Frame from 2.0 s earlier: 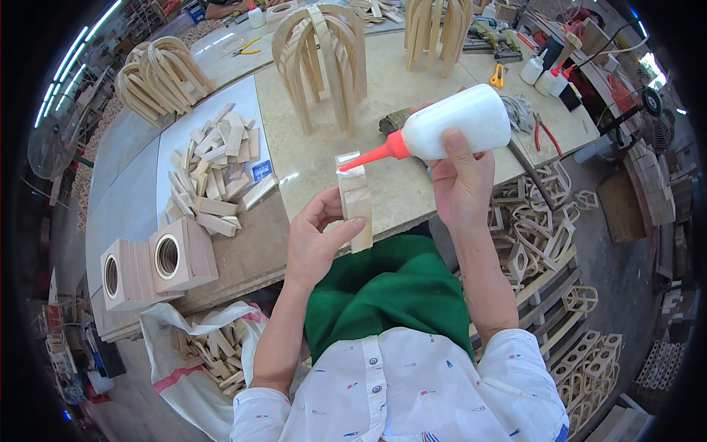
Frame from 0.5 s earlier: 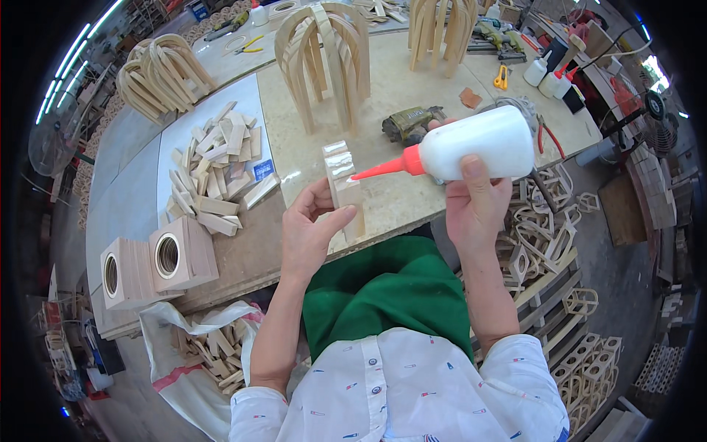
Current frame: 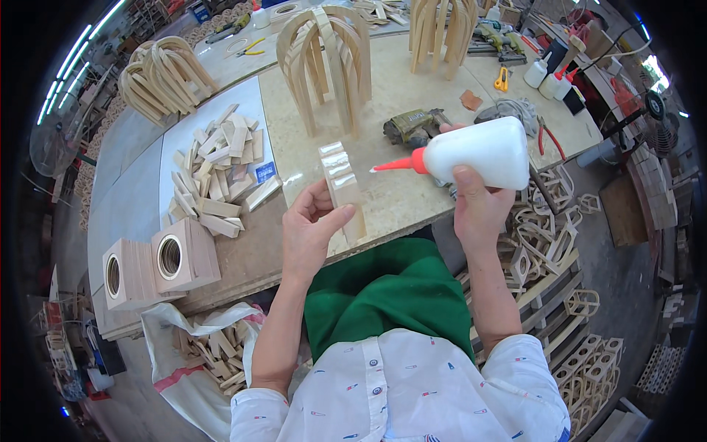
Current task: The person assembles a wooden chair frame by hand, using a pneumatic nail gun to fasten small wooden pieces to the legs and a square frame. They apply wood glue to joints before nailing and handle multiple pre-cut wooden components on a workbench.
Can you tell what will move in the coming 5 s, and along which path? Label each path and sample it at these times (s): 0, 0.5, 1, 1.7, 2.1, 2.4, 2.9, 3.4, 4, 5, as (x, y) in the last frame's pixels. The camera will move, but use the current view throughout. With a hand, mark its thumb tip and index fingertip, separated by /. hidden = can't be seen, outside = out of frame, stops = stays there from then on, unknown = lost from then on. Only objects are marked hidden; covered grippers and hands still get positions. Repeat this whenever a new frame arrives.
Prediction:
white glue bottle with red nozzle: (473, 155) (463, 162) (495, 158) (458, 157) (458, 159) (472, 165) (470, 155) (451, 158) (459, 153) (470, 152)
stack of small wooden slats: (342, 188) (327, 171) (329, 149) (340, 156) (343, 156) (339, 158) (335, 154) (336, 156) (337, 160) (335, 163)
left hand: (350, 207)/(339, 177) (316, 163)/(325, 163) (316, 138)/(325, 143) (331, 145)/(336, 149) (332, 145)/(339, 149) (329, 147)/(335, 149) (324, 144)/(331, 150) (323, 144)/(332, 149) (320, 150)/(339, 157) (319, 154)/(336, 158)
right hand: (461, 160)/(476, 123) (464, 166)/(469, 133) (497, 164)/(501, 133) (451, 166)/(462, 128) (443, 173)/(462, 129) (439, 182)/(471, 132) (467, 160)/(463, 140) (449, 165)/(441, 144) (445, 166)/(452, 140) (451, 166)/(461, 139)

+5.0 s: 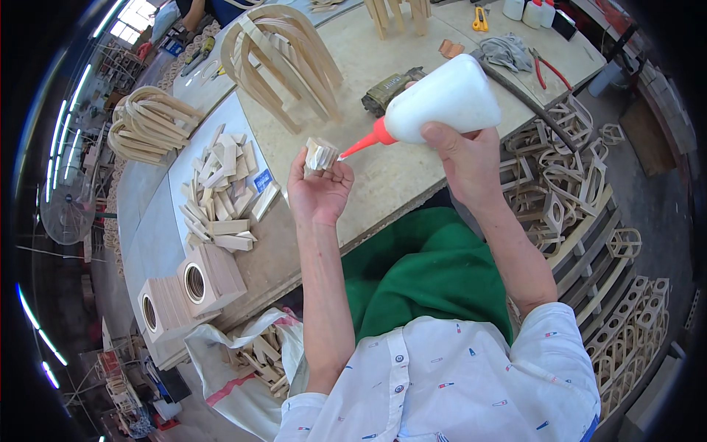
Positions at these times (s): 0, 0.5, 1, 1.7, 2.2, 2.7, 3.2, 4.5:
white glue bottle with red nozzle: (440, 104) (419, 114) (420, 102) (416, 112) (422, 109) (492, 72) (487, 93) (485, 86)
stack of small wooden slats: (320, 155) (324, 152) (326, 154) (316, 151) (324, 151) (307, 183) (291, 246) (286, 245)
pneumatic nail gun: (389, 93) (389, 93) (389, 93) (389, 93) (389, 93) (389, 93) (389, 93) (410, 99)
left hand: (301, 151)/(320, 149) (306, 148)/(329, 147) (308, 149)/(327, 146) (295, 148)/(324, 142) (306, 146)/(324, 141) (289, 180)/(301, 167) (287, 246)/(285, 237) (244, 53)/(236, 45)
right hand: (420, 127)/(427, 93) (389, 148)/(398, 103) (391, 138)/(402, 97) (384, 146)/(398, 102) (388, 144)/(403, 96) (495, 76)/(486, 63) (486, 98)/(493, 89) (435, 142)/(431, 113)

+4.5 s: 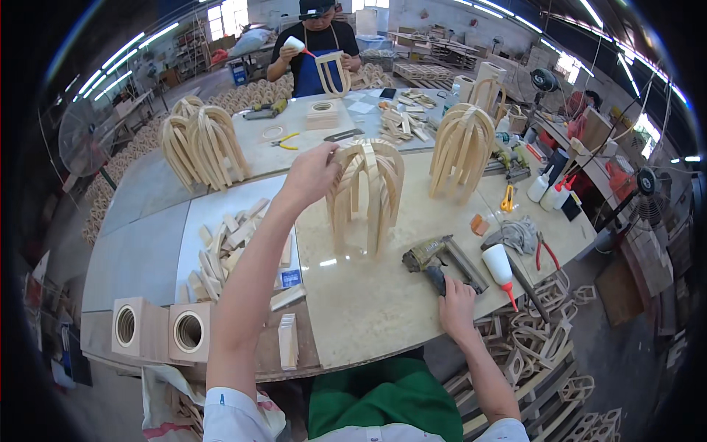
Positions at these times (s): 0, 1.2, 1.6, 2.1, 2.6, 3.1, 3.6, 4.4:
single small wooden slat: hidden hidden hidden hidden hidden (266, 330) (354, 374) (384, 323)
arched wooden chair frame: (366, 190) (365, 297) (374, 280) (378, 265) (353, 275) (371, 281) (371, 281) (376, 268)
left hand: (338, 163)/(333, 148) (340, 279)/(327, 268) (350, 287)/(338, 268) (286, 326)/(271, 312) (276, 336)/(265, 326) (270, 343)/(257, 341) (365, 364)/(358, 353) (361, 330)/(363, 318)
right hand: (442, 299)/(447, 277) (404, 322)/(411, 301) (391, 315)/(396, 305) (398, 311)/(402, 304) (378, 312)/(383, 306) (441, 294)/(440, 280) (370, 376)/(363, 362) (398, 327)/(394, 324)

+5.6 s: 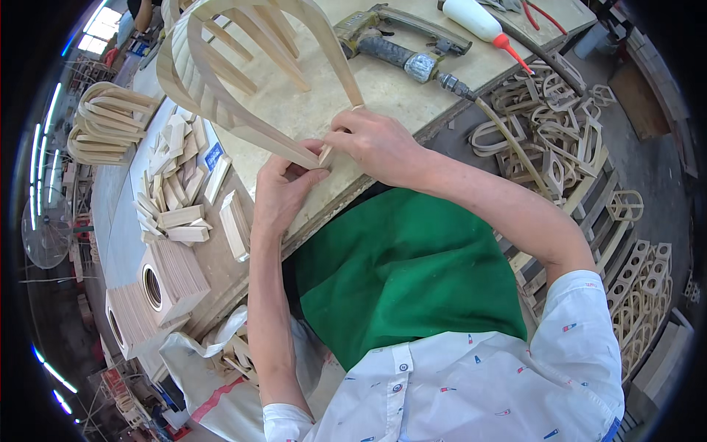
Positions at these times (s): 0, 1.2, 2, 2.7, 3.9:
single small wooden slat: (330, 149) (344, 138) (346, 132) stops
arched wooden chair frame: (252, 72) (252, 75) (261, 84) (254, 95) (254, 97)
pneumatic nail gun: (398, 44) (398, 44) (425, 179) (394, 204) (395, 206)
right hand: (348, 147)/(333, 141) (391, 54)/(388, 36) (442, 153)/(426, 155) (407, 188)/(393, 185) (406, 190)/(392, 187)

